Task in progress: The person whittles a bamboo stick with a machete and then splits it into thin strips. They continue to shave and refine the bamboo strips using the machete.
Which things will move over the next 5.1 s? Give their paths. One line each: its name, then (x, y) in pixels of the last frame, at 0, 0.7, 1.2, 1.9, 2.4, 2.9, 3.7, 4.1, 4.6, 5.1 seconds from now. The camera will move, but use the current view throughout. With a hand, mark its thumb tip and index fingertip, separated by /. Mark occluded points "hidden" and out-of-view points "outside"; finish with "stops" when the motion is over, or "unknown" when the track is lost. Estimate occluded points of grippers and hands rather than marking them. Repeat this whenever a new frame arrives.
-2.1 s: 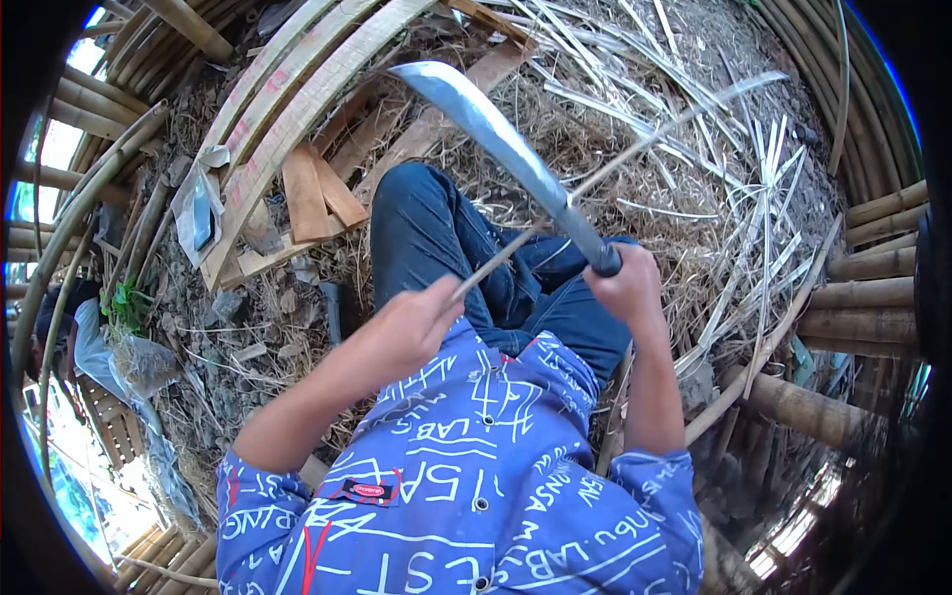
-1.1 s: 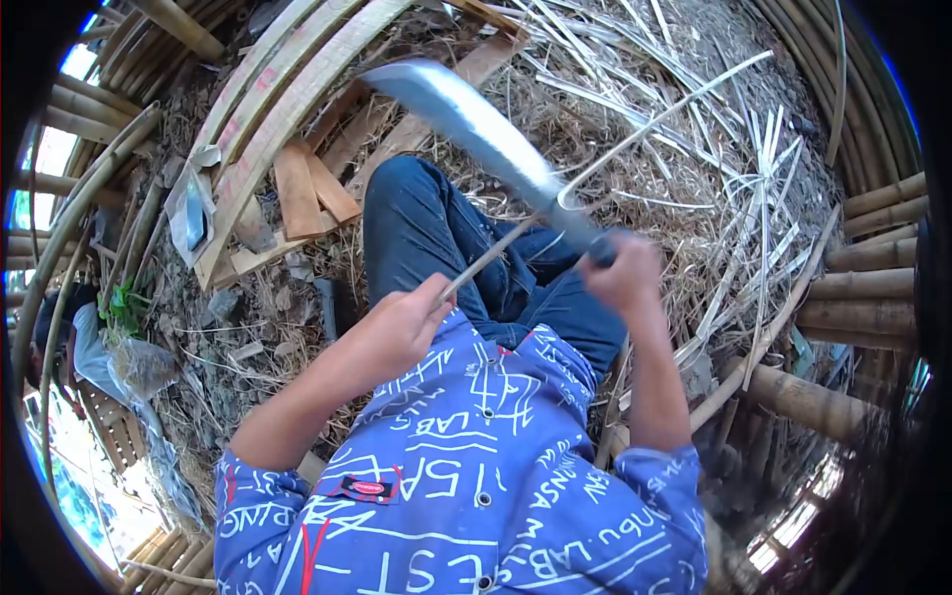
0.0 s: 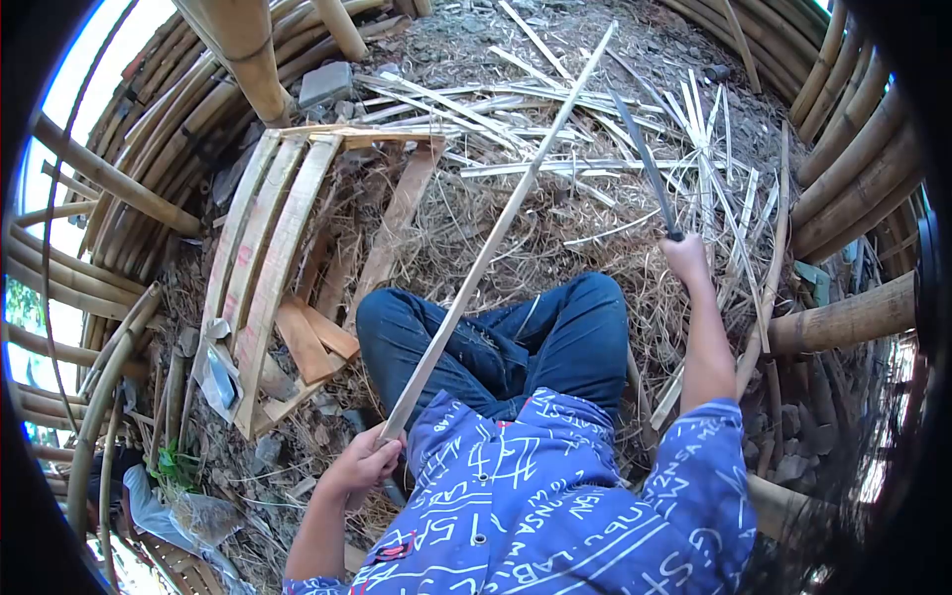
machete with black handle: (650, 167) (587, 185) (625, 197) (581, 252) (537, 238) (529, 236) (665, 232) (695, 241) (444, 290) (470, 273)
long bamboo strip: (503, 226) (507, 202) (570, 219) (575, 186) (568, 183) (574, 197) (586, 297) (585, 271) (567, 260) (546, 266)
left hand: (399, 441)/(403, 442) (415, 415)/(421, 422) (419, 449)/(419, 431) (478, 348)/(481, 362) (470, 342)/(472, 364) (472, 347)/(475, 372) (440, 438)/(423, 398) (418, 422)/(407, 422) (467, 356)/(448, 359) (440, 368)/(427, 372)
right hand: (664, 238)/(669, 249) (554, 284)/(562, 301) (541, 255)/(549, 257) (512, 329)/(520, 333) (542, 356)/(550, 355) (534, 354)/(542, 353) (587, 287)/(597, 293) (621, 278)/(628, 285) (523, 380)/(524, 370) (561, 352)/(560, 345)

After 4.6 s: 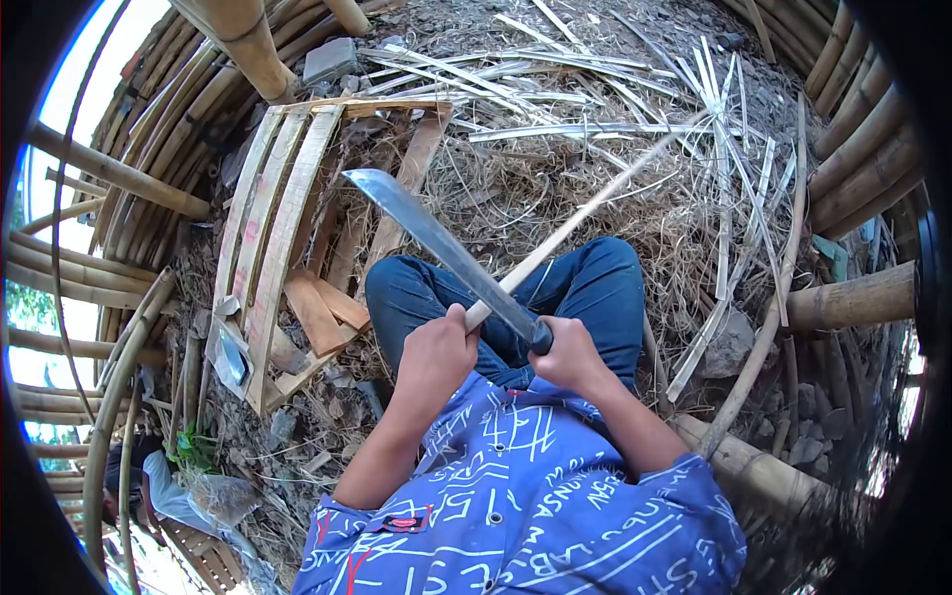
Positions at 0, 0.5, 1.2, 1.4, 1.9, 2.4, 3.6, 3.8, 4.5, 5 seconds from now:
machete with black handle: (451, 253) (478, 235) (582, 174) (567, 188) (587, 179) (543, 190) (724, 168) (754, 170) (503, 138) (480, 161)
long bamboo strip: (577, 219) (555, 225) (525, 227) (531, 239) (536, 233) (546, 259) (499, 210) (429, 174) (490, 144) (523, 134)
left hand: (475, 320)/(456, 324) (446, 333)/(433, 337) (409, 355)/(397, 357) (406, 354)/(394, 355) (383, 369)/(372, 368) (380, 371)/(371, 368) (295, 385)/(291, 393) (292, 373)/(290, 381) (345, 364)/(339, 375) (386, 359)/(378, 369)
right hand: (534, 346)/(535, 335) (574, 317)/(573, 309) (619, 263)/(619, 258) (617, 277)/(618, 272) (644, 265)/(646, 257) (631, 267)/(634, 256) (727, 248)/(729, 254) (732, 238)/(732, 248) (580, 258)/(586, 253) (546, 296)/(557, 286)

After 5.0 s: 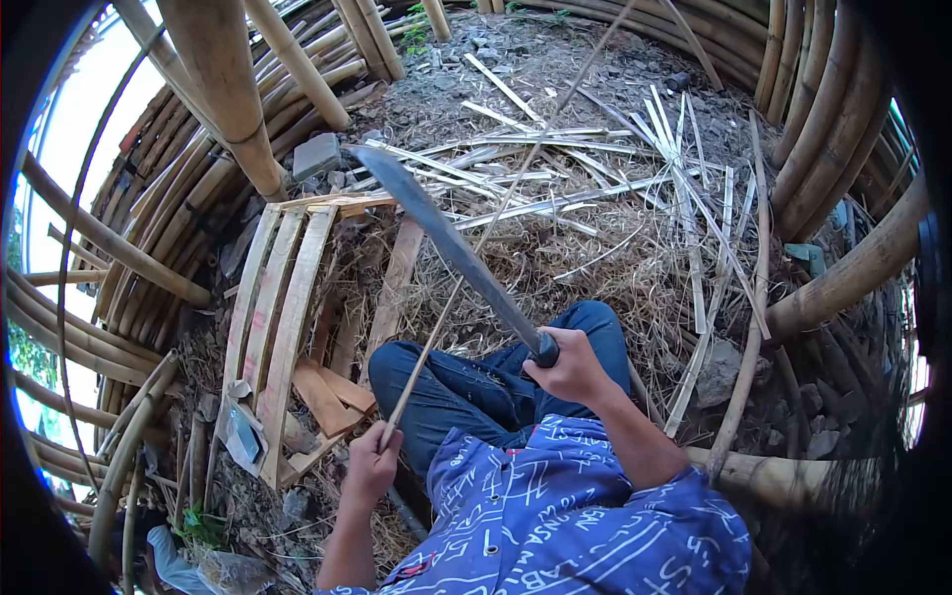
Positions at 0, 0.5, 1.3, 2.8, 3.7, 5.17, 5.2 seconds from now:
machete with black handle: (458, 253) (508, 235) (441, 366) (579, 237) (616, 233) (584, 236) (581, 235)
long bamboo strip: (492, 223) (480, 232) (537, 278) (541, 329) (559, 348) (531, 303) (537, 299)
left hand: (395, 429)/(388, 439) (467, 439)/(452, 427) (482, 438)/(469, 433) (451, 506)/(448, 484) (444, 525)/(442, 504) (438, 461)/(442, 460) (439, 457)/(442, 457)
right hand: (527, 360)/(535, 350) (537, 371)/(549, 366) (533, 409)/(533, 399) (623, 303)/(625, 300) (639, 294)/(642, 297) (596, 328)/(605, 333) (590, 330)/(599, 335)

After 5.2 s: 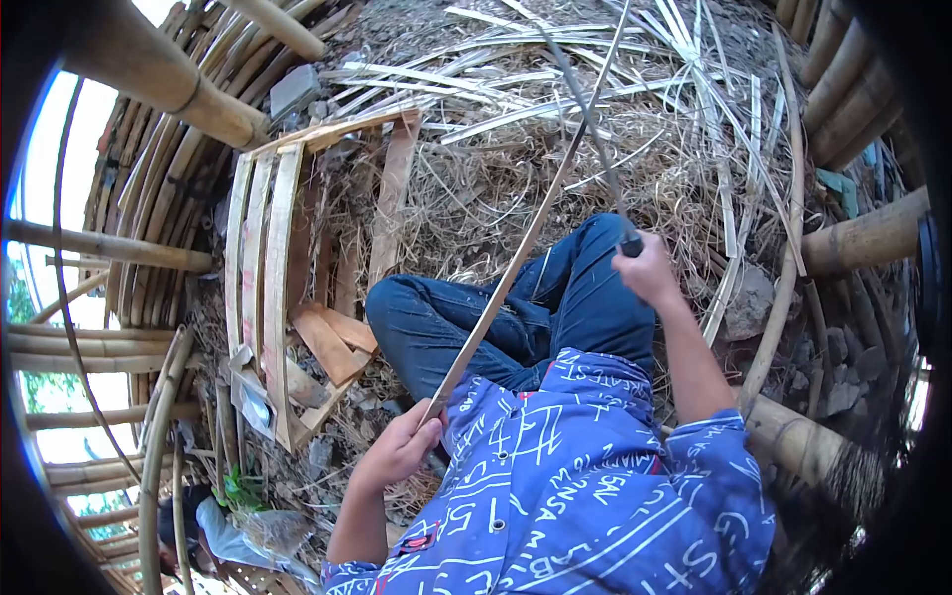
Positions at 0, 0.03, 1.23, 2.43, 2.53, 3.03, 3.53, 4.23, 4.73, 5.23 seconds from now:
machete with black handle: (597, 141) (593, 140) (558, 217) (574, 208) (571, 191) (481, 201) (454, 216) (451, 215) (431, 296) (492, 198)
long bamboo strip: (535, 226) (542, 221) (585, 189) (504, 100) (525, 98) (576, 124) (579, 137) (582, 156) (535, 217) (509, 290)
left hand: (438, 420)/(442, 418) (439, 415)/(442, 415) (460, 414)/(440, 397) (457, 315)/(461, 344) (458, 317)/(466, 342) (506, 368)/(480, 372) (496, 358)/(488, 363) (505, 344)/(501, 347) (491, 319)/(495, 325) (488, 330)/(483, 343)
right hand: (616, 253)/(626, 259) (608, 255)/(619, 261) (534, 295)/(517, 275) (545, 337)/(532, 316) (547, 337)/(538, 319) (580, 291)/(581, 279) (579, 285)/(580, 275) (566, 307)/(566, 291) (548, 334)/(541, 320) (584, 288)/(582, 266)

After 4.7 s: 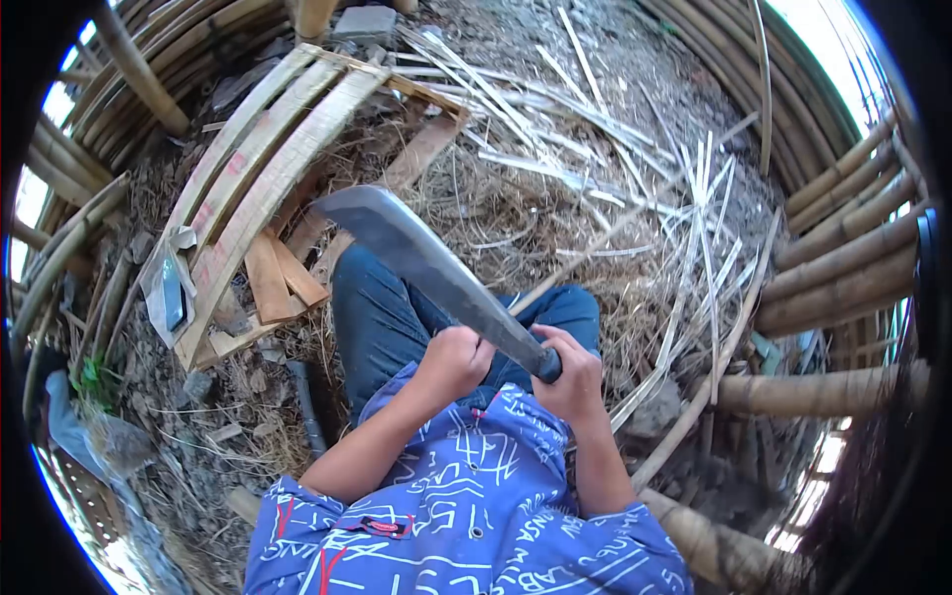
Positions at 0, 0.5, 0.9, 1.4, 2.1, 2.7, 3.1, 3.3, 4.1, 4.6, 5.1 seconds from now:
machete with black handle: (446, 283) (537, 230) (543, 235) (578, 220) (619, 227) (494, 254) (493, 253) (516, 243) (649, 229) (701, 261) (505, 221)
long bamboo strip: (573, 265) (530, 311) (519, 321) (535, 309) (484, 319) (499, 286) (533, 303) (539, 302) (527, 326) (440, 232) (536, 242)
left hand: (493, 329)/(489, 336) (496, 337)/(476, 348) (495, 338)/(472, 346) (491, 331)/(466, 333) (372, 371)/(353, 317) (360, 382)/(345, 384) (395, 402)/(378, 406) (399, 408)/(382, 411) (340, 430)/(329, 429) (287, 404)/(281, 412) (397, 374)/(389, 383)
right hand: (538, 363)/(540, 348) (576, 337)/(582, 320) (586, 340)/(595, 333) (591, 337)/(596, 332) (598, 337)/(595, 330) (525, 362)/(527, 361) (551, 350)/(553, 339) (576, 336)/(579, 327) (650, 310)/(650, 311) (672, 321)/(671, 326) (552, 328)/(552, 313)

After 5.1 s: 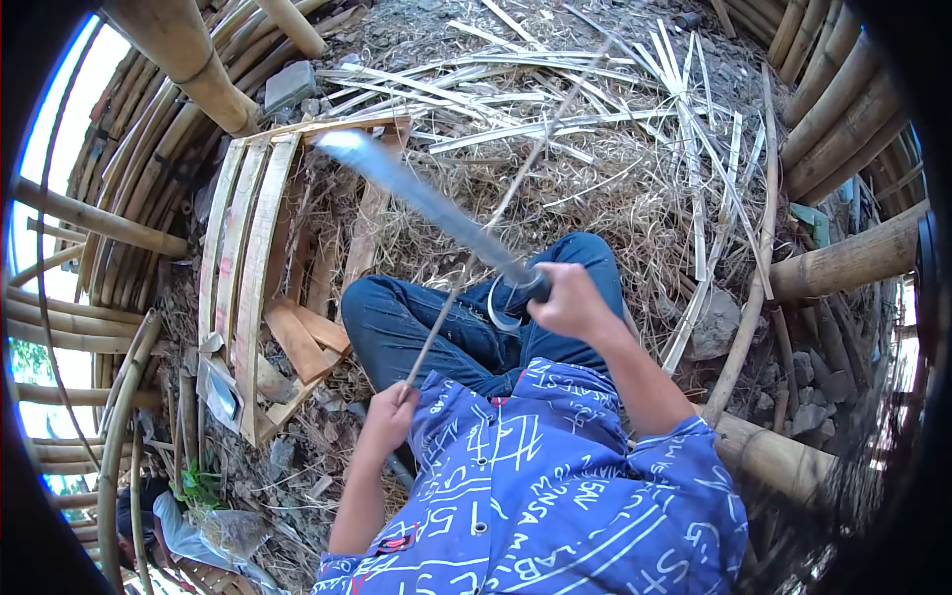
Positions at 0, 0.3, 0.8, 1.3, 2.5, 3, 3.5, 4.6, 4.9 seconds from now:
machete with black handle: (443, 213) (414, 250) (540, 159) (533, 163) (546, 168) (530, 144) (583, 147) (526, 153) (398, 220)
long bamboo strip: (498, 213) (506, 209) (535, 253) (501, 211) (507, 244) (527, 244) (548, 275) (375, 160) (293, 160)
left hand: (414, 388)/(412, 398) (424, 396)/(420, 404) (416, 433)/(410, 438) (421, 410)/(418, 434) (391, 442)/(391, 446) (378, 464)/(377, 464) (374, 469)/(379, 463) (338, 388)/(328, 394) (334, 335)/(323, 350)
right hand: (535, 295)/(532, 279) (525, 299)/(522, 283) (614, 226)/(614, 222) (582, 269)/(582, 263) (621, 238)/(622, 231) (617, 230)/(621, 222) (642, 228)/(648, 222) (561, 270)/(575, 273) (492, 327)/(505, 318)

